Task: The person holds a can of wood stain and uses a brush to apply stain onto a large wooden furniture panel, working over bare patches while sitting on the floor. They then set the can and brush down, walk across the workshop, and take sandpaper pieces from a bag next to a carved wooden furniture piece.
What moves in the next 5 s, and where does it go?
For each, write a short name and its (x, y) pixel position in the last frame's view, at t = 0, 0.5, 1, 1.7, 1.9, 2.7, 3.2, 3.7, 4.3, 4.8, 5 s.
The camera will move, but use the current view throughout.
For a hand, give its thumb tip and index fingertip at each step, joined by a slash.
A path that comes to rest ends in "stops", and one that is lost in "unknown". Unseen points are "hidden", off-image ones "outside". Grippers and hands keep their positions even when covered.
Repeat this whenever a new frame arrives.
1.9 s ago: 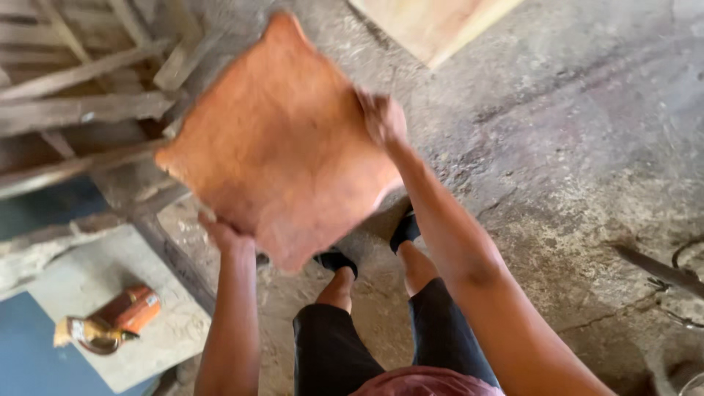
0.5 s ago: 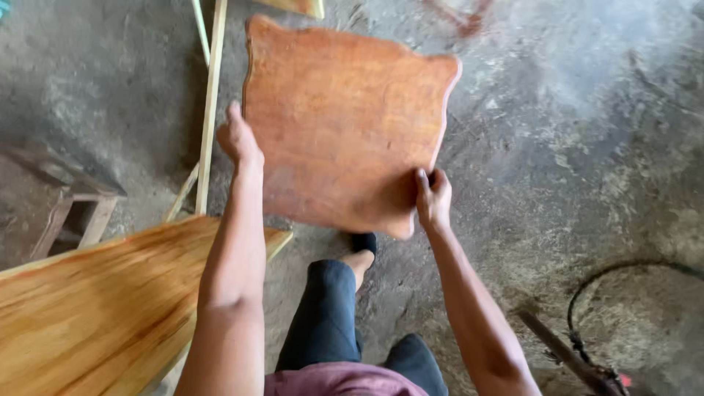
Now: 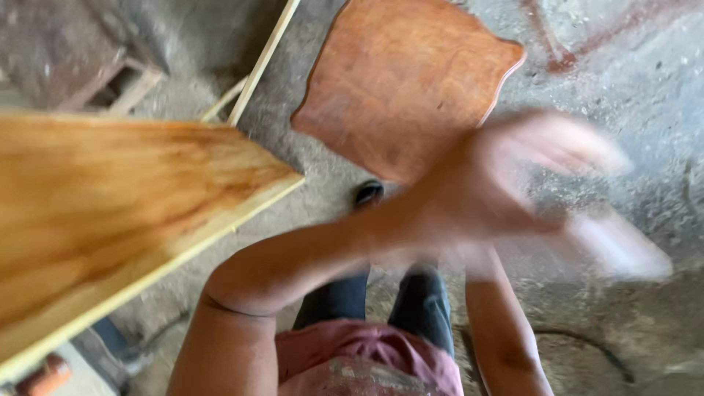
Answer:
orange can of wood stain: (44, 377) (44, 377) (44, 377) (44, 377) (44, 377) (51, 376) (43, 381) outside outside (16, 362) outside
yellow-handled paintbrush: outside outside outside outside outside (10, 386) outside outside outside outside outside
left hand: (529, 216)/(523, 185) outside outside outside outside (29, 380)/(9, 392) (31, 392)/outside outside outside outside outside
right hand: (449, 151)/(462, 152) (427, 240)/(428, 228) outside outside outside (49, 385)/(40, 388) (3, 373)/(9, 368) outside outside outside outside

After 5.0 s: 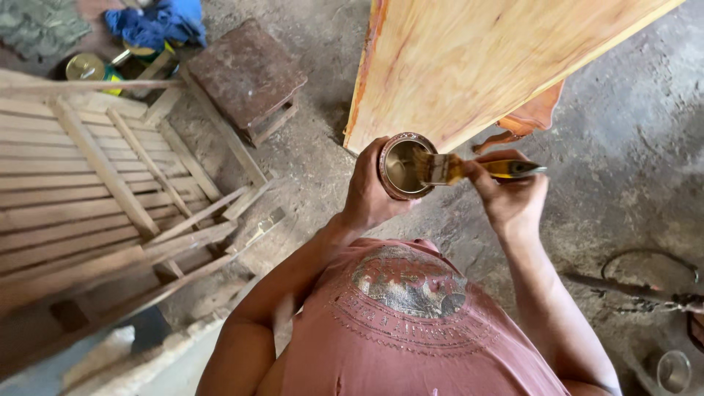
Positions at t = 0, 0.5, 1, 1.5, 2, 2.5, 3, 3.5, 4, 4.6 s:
orange can of wood stain: (408, 166) (417, 105) (393, 87) (377, 87) (357, 86) (348, 87) (347, 88) (348, 89) (367, 92) (389, 93)
yellow-handled paintbrush: (473, 169) (571, 91) (507, 15) outside outside outside outside outside outside outside
left hand: (417, 198)/(385, 141) (434, 138)/(401, 76) (416, 121)/(376, 60) (397, 118)/(362, 61) (378, 114)/(337, 58) (369, 119)/(329, 59) (367, 119)/(327, 60) (367, 120)/(327, 61) (380, 124)/(350, 69) (402, 126)/(379, 67)
right hand: (468, 168)/(479, 162) (590, 98)/(585, 92) (491, 44)/(482, 29) outside outside outside (417, 5)/outside (411, 2)/outside outside outside

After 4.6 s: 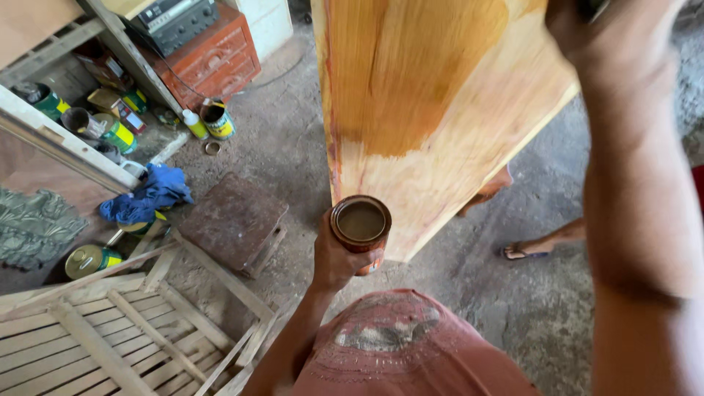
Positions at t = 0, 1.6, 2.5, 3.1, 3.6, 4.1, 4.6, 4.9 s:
orange can of wood stain: (361, 225) (399, 222) (402, 223) (417, 230) (405, 225) (418, 223) (406, 217) (395, 229)
yellow-handled paintbrush: (594, 8) (483, 188) (492, 211) (461, 223) (454, 215) (513, 235) (527, 169) (480, 211)
left hand: (380, 250)/(345, 209) (415, 251)/(388, 201) (418, 254)/(391, 202) (430, 263)/(397, 208) (419, 256)/(384, 205) (432, 254)/(400, 198) (423, 250)/(390, 193) (413, 260)/(380, 207)
right hand: (519, 30)/(520, 17) (479, 194)/(472, 188) (488, 225)/(485, 217) (448, 230)/(454, 218) (446, 214)/(455, 208) (520, 232)/(522, 231) (520, 189)/(522, 191) (487, 222)/(473, 211)

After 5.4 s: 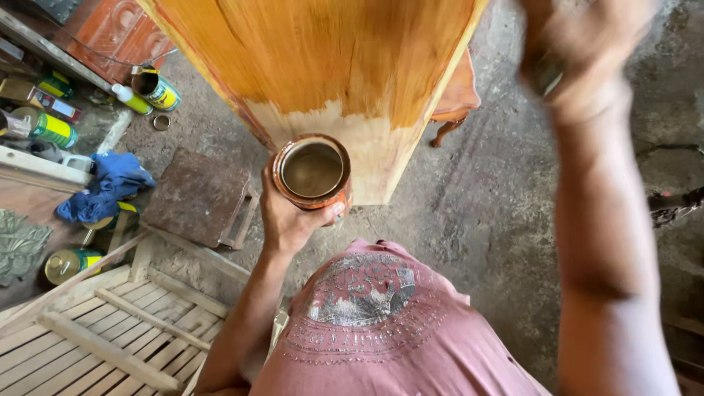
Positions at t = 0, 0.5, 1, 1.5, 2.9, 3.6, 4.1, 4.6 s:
orange can of wood stain: (312, 173) (294, 176) (303, 183) (294, 192) (251, 209) (233, 218) (228, 222) (226, 223)
yellow-handled paintbrush: (544, 68) (453, 115) (426, 142) (382, 149) (354, 79) (325, 132) (318, 137) (300, 137)
left hand: (339, 203)/(290, 152) (326, 203)/(271, 157) (332, 212)/(280, 165) (326, 218)/(272, 175) (284, 225)/(224, 198) (268, 233)/(204, 206) (265, 234)/(197, 212) (264, 237)/(198, 214)
right hand: (492, 41)/(490, 36) (455, 125)/(446, 123) (430, 155)/(418, 149) (386, 164)/(376, 156) (355, 113)/(350, 109) (327, 150)/(321, 143) (323, 153)/(317, 151) (306, 151)/(296, 149)

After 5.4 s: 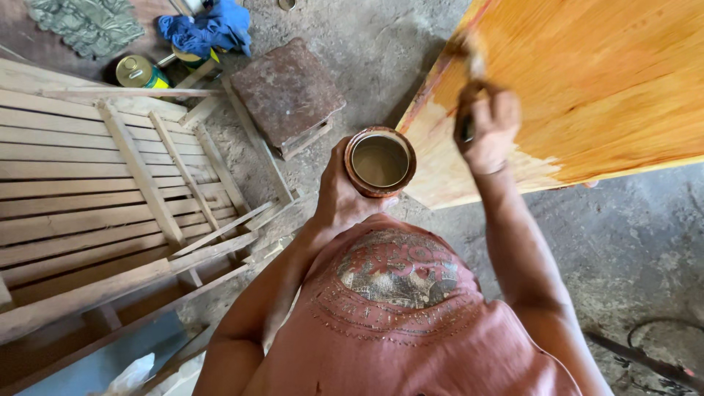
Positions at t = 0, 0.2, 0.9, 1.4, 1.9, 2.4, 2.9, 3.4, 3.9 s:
orange can of wood stain: (380, 162) (378, 161) (390, 161) (408, 164) (400, 153) (414, 157) (445, 173) stops
yellow-handled paintbrush: (471, 82) (484, 74) (479, 151) (434, 164) (485, 186) (642, 205) (499, 201) (489, 192) (514, 176)
left hand: (398, 195)/(360, 137) (398, 189)/(361, 134) (401, 187)/(375, 136) (415, 192)/(390, 137) (409, 183)/(383, 127) (424, 191)/(407, 132) (450, 210)/(439, 145) stops
right hand: (467, 101)/(469, 96) (469, 99)/(469, 92) (456, 150)/(469, 146) (419, 165)/(426, 157) (492, 184)/(495, 183) (617, 210)/(624, 216) (491, 216)/(488, 206) (478, 206)/(476, 198) (501, 195)/(501, 187)

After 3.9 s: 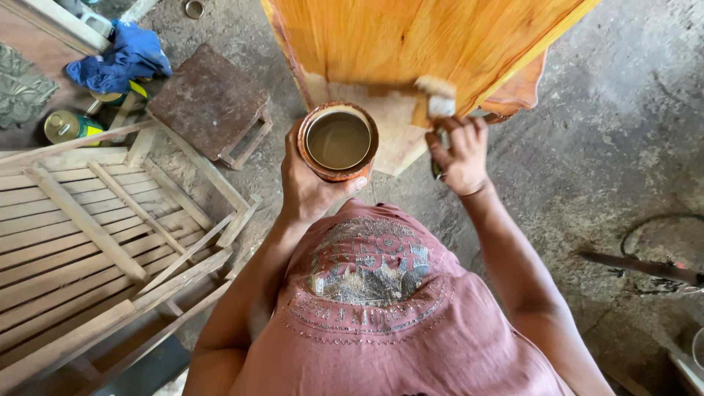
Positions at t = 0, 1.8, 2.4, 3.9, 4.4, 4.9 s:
orange can of wood stain: (338, 142) (295, 140) (277, 174) (348, 208) stops
yellow-handled paintbrush: (439, 119) hidden (468, 210) (386, 227) (368, 276) (353, 210)
left hand: (363, 176)/(318, 116) (321, 171)/(286, 113) (298, 204)/(255, 154) (358, 221)/(333, 199) (366, 349)/(353, 326) (348, 213)/(335, 199)

